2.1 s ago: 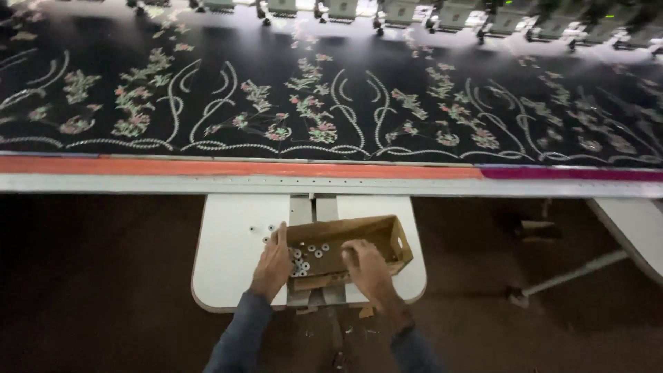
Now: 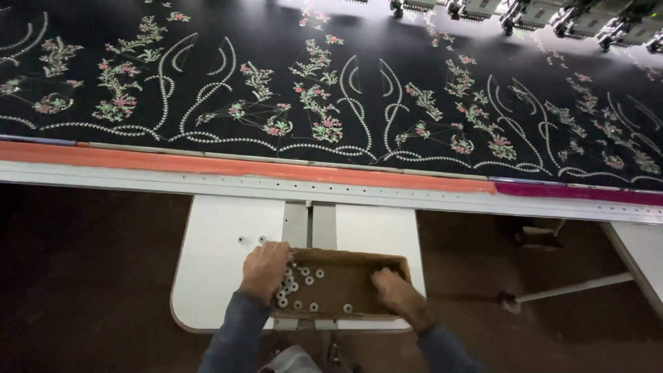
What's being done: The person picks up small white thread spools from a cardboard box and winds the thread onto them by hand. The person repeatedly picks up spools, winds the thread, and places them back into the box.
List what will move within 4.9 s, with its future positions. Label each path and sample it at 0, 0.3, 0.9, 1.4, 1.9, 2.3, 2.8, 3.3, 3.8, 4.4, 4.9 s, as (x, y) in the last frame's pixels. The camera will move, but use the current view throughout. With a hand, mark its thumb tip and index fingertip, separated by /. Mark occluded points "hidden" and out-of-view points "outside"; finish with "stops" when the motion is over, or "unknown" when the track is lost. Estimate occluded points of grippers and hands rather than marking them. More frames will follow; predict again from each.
brown cardboard box: (340, 284) (339, 283) (340, 283) (338, 284) (342, 280) (342, 279) (345, 279) (343, 283) (343, 283) (345, 280) (350, 275)
right hand: (380, 289)/(377, 291) (351, 274)/(354, 266) (344, 266)/(343, 257) (306, 278)/(296, 260) (383, 291)/(376, 295) (382, 297)/(384, 302) (385, 286)/(379, 287) (360, 306)/(355, 295) (356, 272)/(361, 270) (370, 299)/(370, 295) (352, 297)/(347, 292)

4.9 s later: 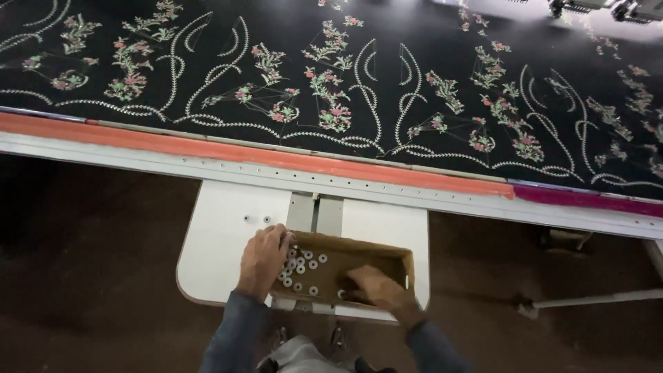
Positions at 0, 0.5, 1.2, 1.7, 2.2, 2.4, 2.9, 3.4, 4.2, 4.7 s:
bundle of white thread: hidden hidden hidden hidden (323, 230) (341, 224) (322, 230) (316, 229) (324, 246) (323, 238)
small white thread spool: (342, 294) (341, 258) hidden hidden hidden hidden hidden hidden hidden hidden
left hand: (291, 235)/(288, 237) (290, 235)/(287, 241) (289, 236)/(290, 236) (318, 240)/(325, 233) (328, 246)/(329, 238) (323, 239)/(322, 243) (321, 243)/(323, 237) (310, 255)/(320, 227) (277, 215)/(288, 211) (258, 223)/(264, 216)
right hand: (348, 291)/(344, 286) (347, 267)/(346, 261) (319, 266)/(317, 249) (308, 249)/(302, 227) (329, 226)/(318, 221) (351, 215)/(342, 211) (318, 235)/(311, 222) (326, 221)/(314, 220) (329, 255)/(324, 240) (326, 237)/(326, 235)

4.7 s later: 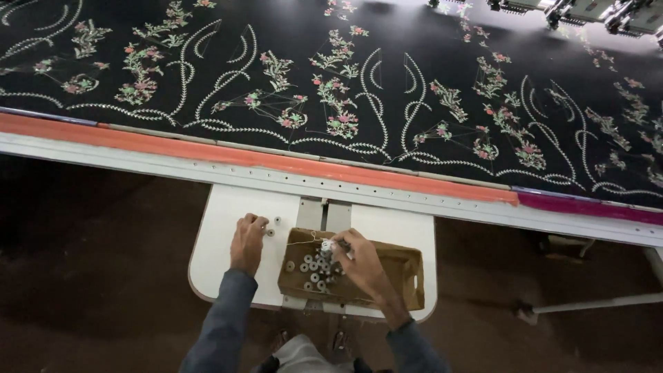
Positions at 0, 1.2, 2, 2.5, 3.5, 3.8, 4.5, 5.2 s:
bundle of white thread: (328, 246) (317, 237) hidden hidden (357, 247) (361, 239) (369, 255) (362, 269)
small white thread spool: (260, 222) hidden hidden hidden (252, 250) stops
left hand: (261, 230)/(267, 224) (314, 238)/(319, 228) (260, 238)/(262, 233) (272, 235)/(272, 224) (345, 245)/(350, 245) (362, 251)/(365, 247) (350, 248)/(354, 244) (353, 246)/(356, 245)
right hand: (331, 245)/(331, 243) (314, 245)/(313, 243) (340, 249)/(330, 246) (357, 286)/(360, 277) (360, 239)/(364, 270) (361, 239)/(356, 223) (365, 247)/(354, 259) (370, 254)/(366, 277)

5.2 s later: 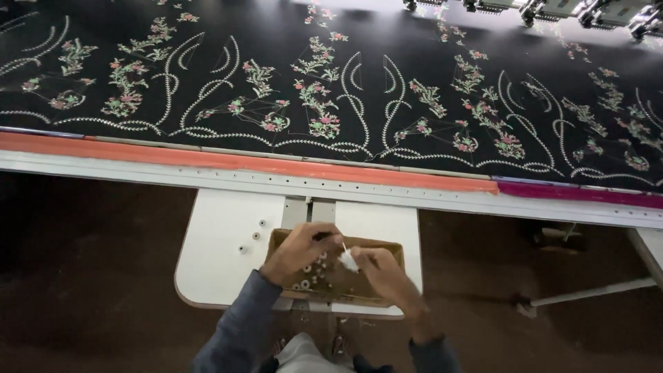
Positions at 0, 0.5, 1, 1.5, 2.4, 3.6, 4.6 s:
bundle of white thread: (349, 261) (366, 236) (361, 230) (351, 242) (358, 233) (354, 253) (359, 232)
right hand: (355, 246)/(354, 269) (364, 225)/(347, 232) (360, 229)/(356, 228) (349, 240)/(349, 248) (352, 241)/(357, 237) (357, 238)/(349, 260) (367, 222)/(351, 224)

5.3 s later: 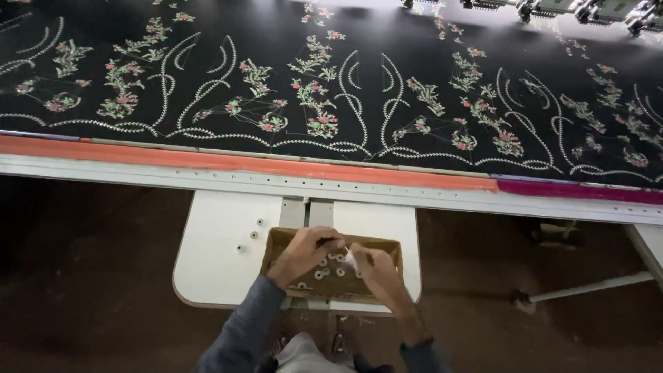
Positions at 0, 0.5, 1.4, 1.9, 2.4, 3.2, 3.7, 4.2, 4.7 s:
bundle of white thread: (352, 260) (354, 258) (358, 251) (359, 248) (362, 243) (355, 258) (354, 263) stops
right hand: (356, 245)/(346, 255) (361, 243)/(355, 263) (362, 235)/(350, 260) (365, 230)/(357, 257) (376, 235)/(349, 244) (361, 246)/(360, 269) (360, 256)/(347, 263) (357, 261)/(346, 258) (362, 257)/(351, 258)

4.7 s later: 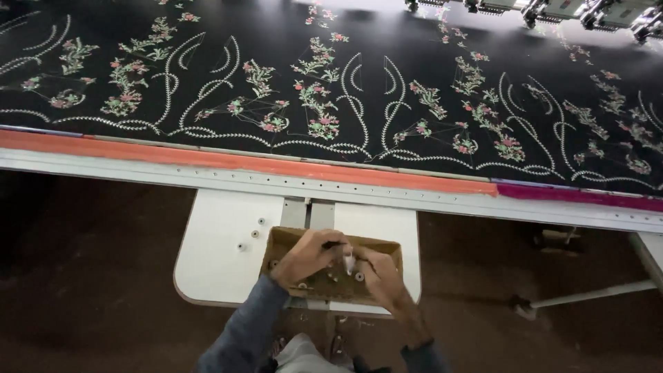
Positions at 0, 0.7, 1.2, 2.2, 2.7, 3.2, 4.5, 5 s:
bundle of white thread: (349, 262) (365, 235) (360, 233) (356, 235) (354, 241) (356, 236) (361, 226) (354, 248)
right hand: (360, 257)/(349, 259) (376, 238)/(359, 246) (369, 240)/(351, 230) (357, 245)/(344, 237) (357, 248)/(347, 246) (365, 247)/(348, 234) (365, 236)/(348, 232) (378, 233)/(348, 249)

